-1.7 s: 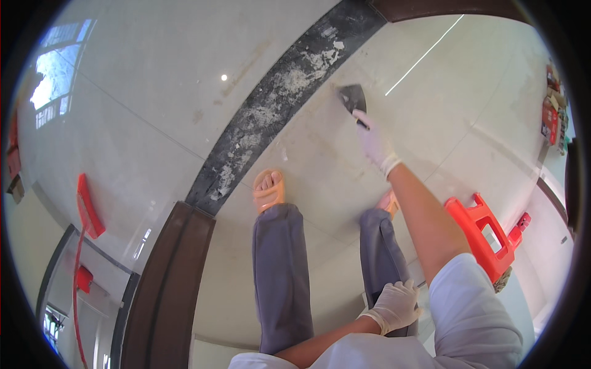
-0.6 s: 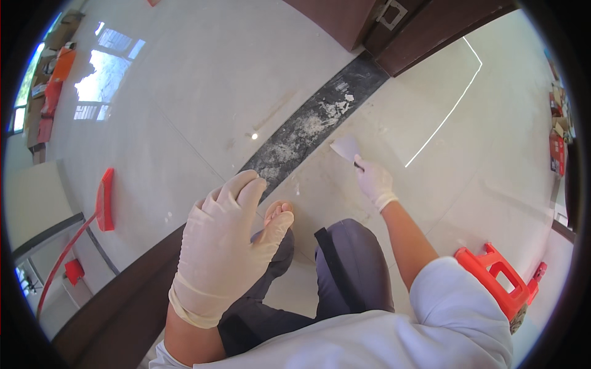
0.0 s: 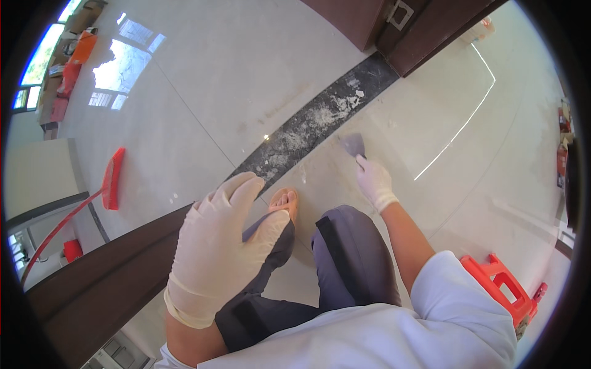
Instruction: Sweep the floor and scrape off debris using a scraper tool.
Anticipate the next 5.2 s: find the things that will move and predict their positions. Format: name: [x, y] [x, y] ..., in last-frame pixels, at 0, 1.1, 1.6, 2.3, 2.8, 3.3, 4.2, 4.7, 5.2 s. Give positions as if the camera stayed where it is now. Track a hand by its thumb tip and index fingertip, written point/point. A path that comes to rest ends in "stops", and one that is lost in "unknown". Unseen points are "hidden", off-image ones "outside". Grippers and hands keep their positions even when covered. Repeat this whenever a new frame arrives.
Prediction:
metal scraper with black handle: [356, 149] [351, 149] [351, 162] [359, 145] [356, 163] [394, 224] [388, 229] [387, 220] [392, 228]
left hand: [274, 217]/[257, 185] [296, 250]/[281, 248] [326, 339]/[292, 348] [318, 306]/[297, 335] [298, 367]/outside [290, 304]/[277, 339] [314, 239]/[293, 287] [316, 236]/[293, 283] [304, 235]/[285, 278]
right hand: [361, 167]/[359, 158] [358, 170]/[356, 166] [357, 172]/[353, 167] [366, 167]/[363, 159] [359, 170]/[355, 163] [400, 239]/[397, 233] [391, 248]/[388, 239] [394, 243]/[390, 234] [395, 244]/[391, 236]

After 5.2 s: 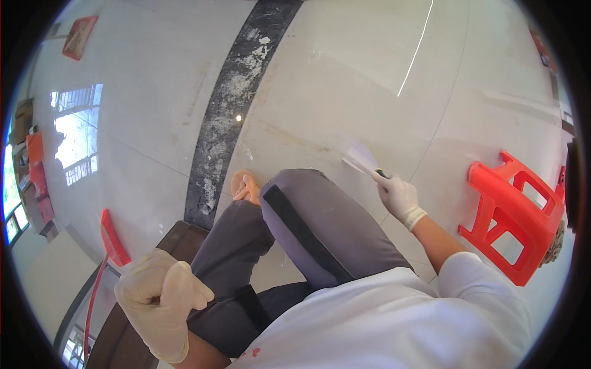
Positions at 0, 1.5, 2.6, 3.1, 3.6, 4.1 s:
metal scraper with black handle: [368, 165] [336, 148] [342, 153] [367, 177] [363, 168] [358, 168]
left hand: [172, 261]/[186, 303] [176, 281]/[195, 315] [179, 278]/[196, 312] [170, 267]/[187, 306] [189, 274]/[200, 309] [189, 278]/[205, 304]
right hand: [378, 181]/[371, 175] [356, 168]/[347, 162] [360, 175]/[350, 167] [374, 190]/[366, 181] stops

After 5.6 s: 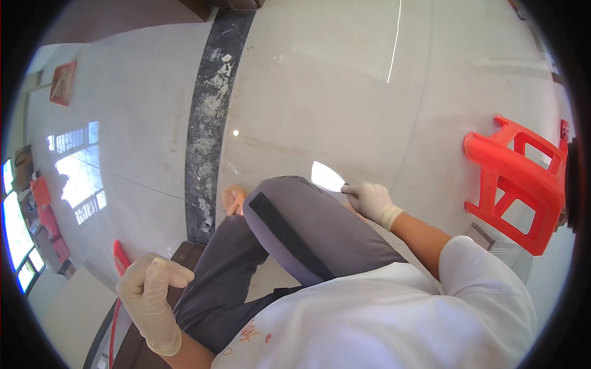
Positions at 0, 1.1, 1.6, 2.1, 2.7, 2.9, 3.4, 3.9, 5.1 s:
metal scraper with black handle: [333, 182] [327, 174] [276, 139] [247, 98] [261, 98] [245, 88] [249, 110] [237, 94] [230, 63]
left hand: [159, 259]/[178, 281] [141, 266]/[166, 293] [229, 290]/[214, 274] [260, 308]/[238, 275] [251, 324]/[227, 290] [252, 326]/[232, 297] [247, 325]/[224, 299] [237, 328]/[212, 291] [229, 332]/[204, 290]
right hand: [352, 195]/[345, 192] [339, 182]/[330, 179] [300, 143]/[294, 142] [274, 111]/[264, 102] [270, 101]/[273, 95] [265, 98]/[265, 92] [262, 115]/[260, 108] [253, 98]/[251, 91] [250, 72]/[247, 65]

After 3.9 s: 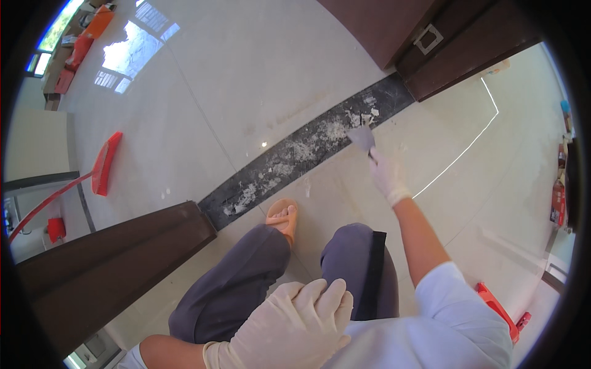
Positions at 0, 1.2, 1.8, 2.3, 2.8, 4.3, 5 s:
metal scraper with black handle: [365, 142] [376, 114] [324, 141] [305, 167] [287, 167] [298, 148] [288, 147]
left hand: [344, 345]/[350, 304] [348, 348]/[356, 302] [328, 343]/[322, 329] [309, 340]/[303, 326] [320, 338]/[316, 324] [301, 288]/[298, 267] [331, 261]/[328, 261]
right hand: [374, 157]/[375, 150] [384, 137]/[383, 129] [347, 162]/[339, 151] [323, 176]/[315, 168] [314, 178]/[306, 170] [306, 159]/[303, 147] [295, 160]/[295, 151]

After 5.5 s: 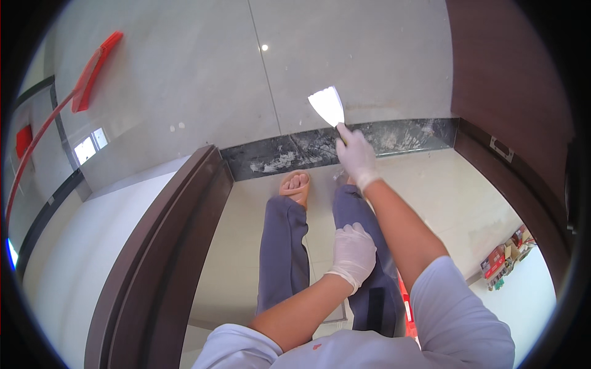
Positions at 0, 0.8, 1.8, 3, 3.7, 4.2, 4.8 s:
metal scraper with black handle: [331, 113] [335, 100] [407, 72] [436, 96] [405, 39] [431, 22] [445, 23]
left hand: [371, 248]/[358, 243] [372, 248]/[360, 242] [366, 103]/[349, 76] [324, 90]/[304, 67] [328, 93]/[308, 67] [300, 108]/[275, 73] [289, 120]/[264, 86]
right hand: [340, 144]/[340, 129] [345, 132]/[345, 117] [410, 82]/[411, 74] [437, 108]/[437, 101] [408, 50]/[408, 43] [433, 39]/[431, 33] [450, 36]/[451, 31]

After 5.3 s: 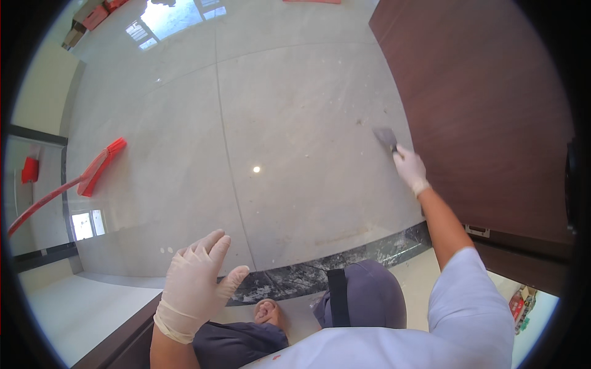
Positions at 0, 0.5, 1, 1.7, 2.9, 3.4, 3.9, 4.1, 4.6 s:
metal scraper with black handle: [389, 142] [387, 162] [385, 139] [375, 132] [369, 102] [352, 60] [321, 91] [309, 138] [325, 167]
left hand: [247, 271]/[228, 241] [277, 307]/[247, 267] [258, 339]/[239, 276] [254, 335]/[233, 280] [240, 336]/[219, 279] [239, 334]/[220, 283] [234, 339]/[212, 281] [229, 343]/[205, 287] [230, 368]/[202, 312]
right hand: [398, 144]/[398, 138] [394, 173]/[395, 163] [393, 150]/[395, 142] [386, 137]/[388, 135] [377, 101]/[380, 101] [356, 66]/[356, 67] [334, 110]/[332, 103] [325, 142]/[324, 136] [338, 178]/[332, 161]

